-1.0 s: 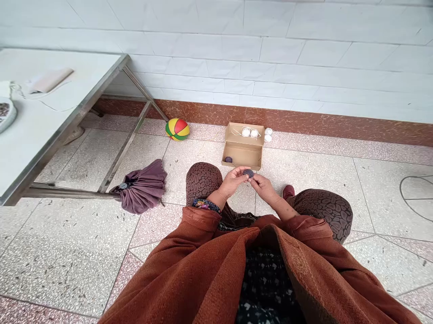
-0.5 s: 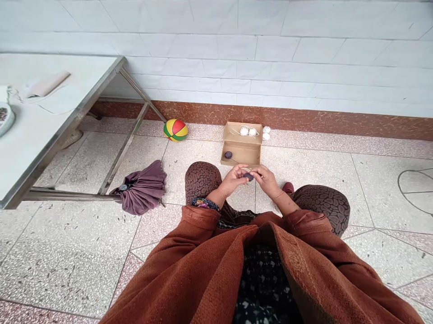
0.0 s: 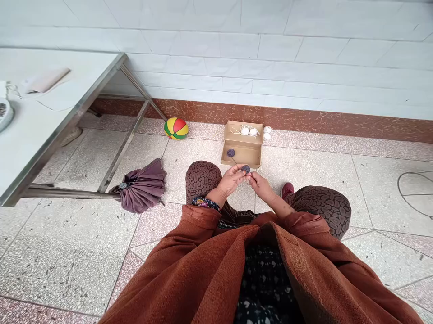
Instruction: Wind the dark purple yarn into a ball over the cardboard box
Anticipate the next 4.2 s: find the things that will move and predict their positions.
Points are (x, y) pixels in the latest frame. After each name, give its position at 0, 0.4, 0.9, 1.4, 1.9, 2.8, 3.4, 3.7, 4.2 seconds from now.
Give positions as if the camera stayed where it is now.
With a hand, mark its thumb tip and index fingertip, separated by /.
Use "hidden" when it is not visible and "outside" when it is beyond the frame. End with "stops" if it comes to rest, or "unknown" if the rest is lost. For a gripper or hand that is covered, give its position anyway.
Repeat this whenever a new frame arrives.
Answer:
dark purple yarn ball: (246, 168) (250, 176) (246, 170) (245, 171) (245, 171) (255, 162) (261, 134) (255, 126) (263, 134)
left hand: (247, 172)/(246, 167) (252, 182)/(250, 175) (250, 176)/(244, 169) (249, 176)/(242, 170) (250, 176)/(243, 170) (255, 167)/(249, 159) (262, 139)/(256, 133) (257, 131)/(251, 128) (263, 136)/(258, 133)
right hand: (248, 179)/(248, 181) (253, 173)/(252, 175) (248, 178)/(248, 181) (247, 181)/(247, 184) (247, 180)/(247, 183) (255, 153)/(254, 157) (266, 123)/(265, 128) (257, 137)/(256, 141) (264, 130)/(263, 135)

